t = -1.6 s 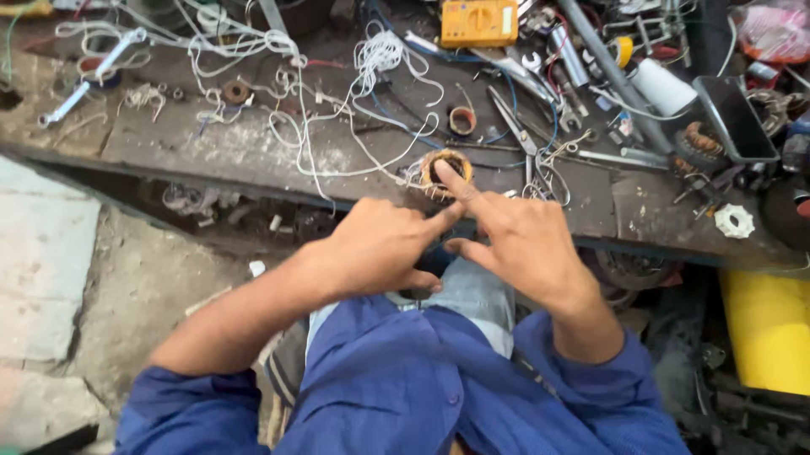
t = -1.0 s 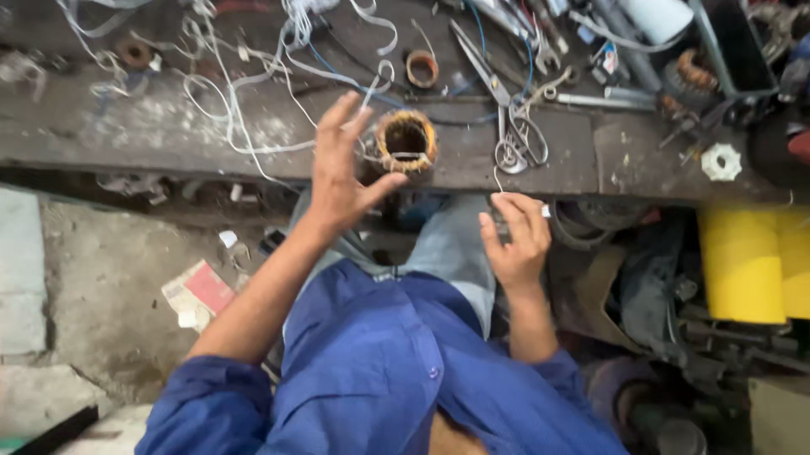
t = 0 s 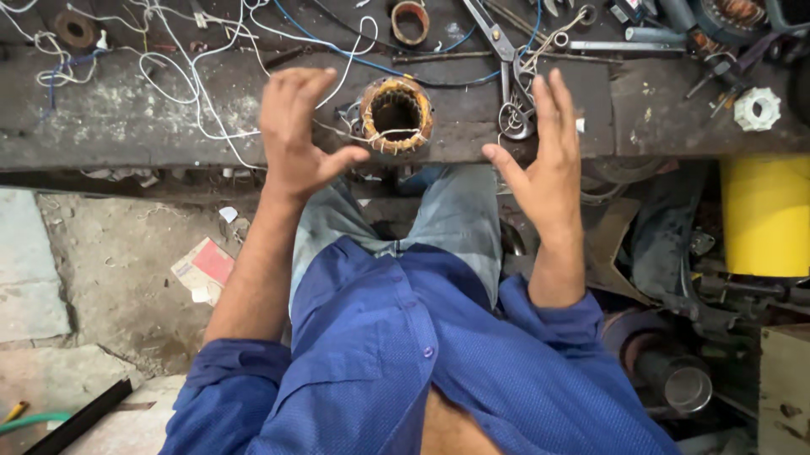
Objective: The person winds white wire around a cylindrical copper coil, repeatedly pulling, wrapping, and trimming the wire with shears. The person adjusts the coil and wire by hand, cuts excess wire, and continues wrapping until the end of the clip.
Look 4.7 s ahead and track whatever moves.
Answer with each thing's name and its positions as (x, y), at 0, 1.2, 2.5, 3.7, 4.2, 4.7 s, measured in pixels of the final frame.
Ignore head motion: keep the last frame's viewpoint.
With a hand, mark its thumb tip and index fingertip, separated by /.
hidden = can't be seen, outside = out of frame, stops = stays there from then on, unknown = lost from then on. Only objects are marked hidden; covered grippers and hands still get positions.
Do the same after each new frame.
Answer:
cylindrical copper coil stator: (395, 115) (383, 116) (379, 110) (371, 101) (370, 115) (385, 103)
large metal shears: (505, 51) (549, 162) (445, 222) (454, 200) (502, 42) (494, 39)
left hand: (374, 150)/(329, 70) (375, 157)/(366, 85) (375, 152)/(359, 77) (381, 154)/(343, 63) (380, 167)/(349, 74) (399, 134)/(398, 123)
right hand: (483, 148)/(542, 79) (533, 218)/(521, 190) (493, 276)/(445, 246) (478, 251)/(463, 230) (520, 96)/(535, 61) (506, 91)/(527, 74)

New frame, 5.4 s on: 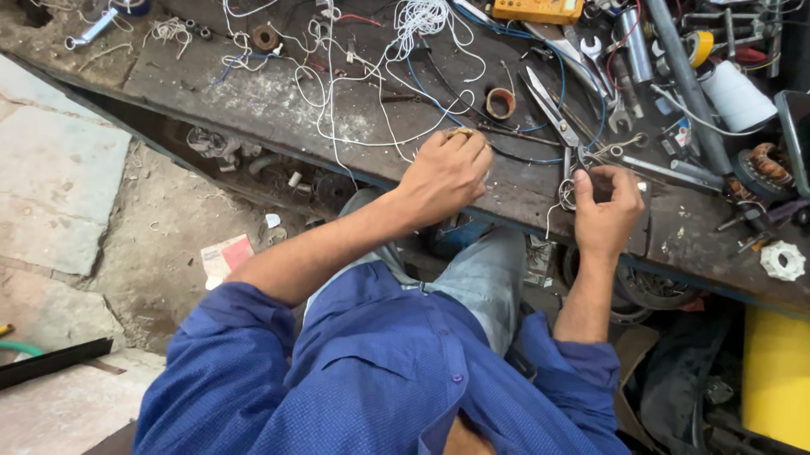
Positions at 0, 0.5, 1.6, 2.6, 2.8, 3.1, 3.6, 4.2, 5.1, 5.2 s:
cylindrical copper coil stator: (466, 149) (478, 161) (470, 161) (470, 161) (470, 161) (470, 161) (468, 166) stops
length of white wire: (394, 136) (394, 136) (394, 136) (394, 136) (394, 136) (394, 136) (394, 136) (352, 129) (314, 143) (314, 143)
left hand: (480, 184)/(482, 158) (470, 172)/(467, 165) (296, 413)/(402, 356) (408, 213)/(408, 148) (426, 188)/(420, 126) (446, 198)/(440, 112) (453, 206)/(461, 128) (421, 177)/(408, 175) (433, 181)/(414, 72) (453, 203)/(449, 103)
right hand: (579, 171)/(594, 171) (590, 175)/(602, 175) (587, 174)/(601, 176) (594, 171)/(609, 172) (594, 172)/(608, 172) (587, 170)/(600, 169) (585, 177)/(600, 175) (590, 174)/(603, 172) (588, 187)/(601, 188) (584, 187)/(598, 189)

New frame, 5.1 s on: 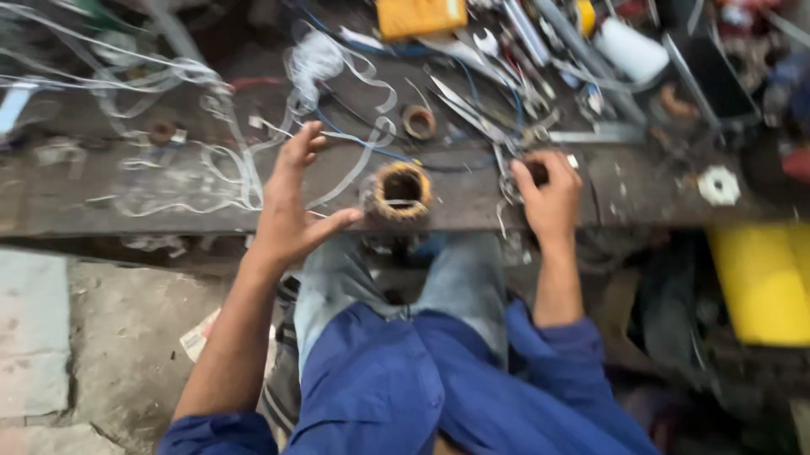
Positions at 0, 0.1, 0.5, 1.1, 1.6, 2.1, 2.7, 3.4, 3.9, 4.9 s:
large metal shears: (495, 133) (495, 133) (495, 133) (495, 133) (495, 133) (495, 133) (490, 139) (501, 242) (442, 284) (444, 281)
length of white wire: (218, 207) (218, 207) (218, 207) (254, 210) stops
left hand: (362, 211)/(303, 114) (392, 223)/(352, 129) (400, 221)/(372, 145) (399, 213)/(377, 156) (399, 214)/(376, 159) (405, 229)/(385, 155) stops
right hand: (516, 161)/(528, 159) (513, 163)/(525, 160) (526, 165)/(536, 167) (429, 211)/(434, 202) (428, 215)/(434, 215) (494, 183)/(499, 166) (510, 179)/(518, 167) (544, 298)/(496, 284) (507, 327)/(458, 331) (498, 326)/(458, 328)

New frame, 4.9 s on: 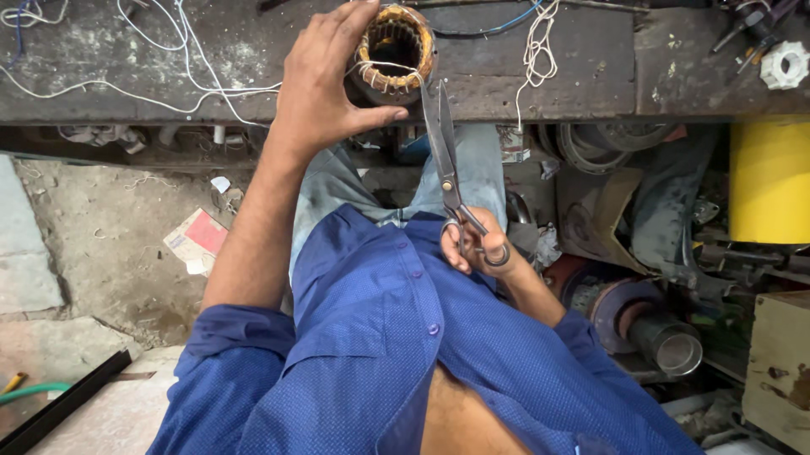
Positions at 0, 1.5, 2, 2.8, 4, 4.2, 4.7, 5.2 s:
cylindrical copper coil stator: (392, 53) (391, 47) (390, 50) (388, 61) (388, 61) (384, 64) stops
large metal shears: (448, 186) (439, 176) (449, 142) (456, 179) (451, 179) (438, 160) (453, 128) (453, 110)
left hand: (402, 114)/(369, 5) (400, 103)/(364, 3) (406, 102)/(361, 2) (398, 109)/(365, 5) (397, 95)/(363, 17) (407, 103)/(358, 15) (414, 117)/(359, 19) (407, 120)/(358, 19)
right hand: (505, 237)/(457, 235) (467, 235)/(441, 223) (510, 201)/(454, 206) (530, 222)/(470, 235) (505, 230)/(461, 238) (484, 221)/(445, 216) (510, 196)/(442, 192) (522, 172)/(427, 180)

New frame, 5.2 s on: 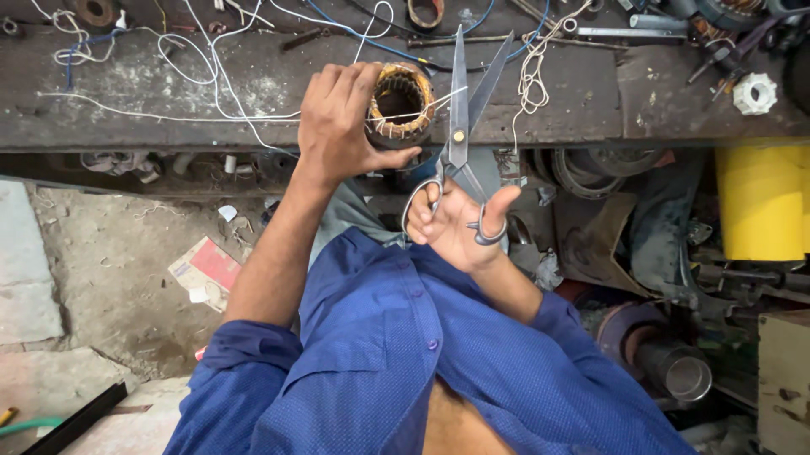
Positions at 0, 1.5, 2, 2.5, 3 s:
cylindrical copper coil stator: (399, 104) (399, 96) (399, 95) (390, 74) (383, 87)
large metal shears: (458, 138) (551, 82) (514, 49) stops
length of white wire: (247, 120) (252, 119) (245, 126) (234, 122) (204, 133)
left hand: (416, 148)/(375, 62) (402, 121)/(390, 63) (400, 101)/(391, 96) (411, 98)/(393, 86) (406, 108)/(392, 101)
right hand: (523, 192)/(435, 201) (560, 125)/(583, 85) (556, 27)/(566, 35) (551, 11)/(559, 17) (551, 9)/(557, 13)

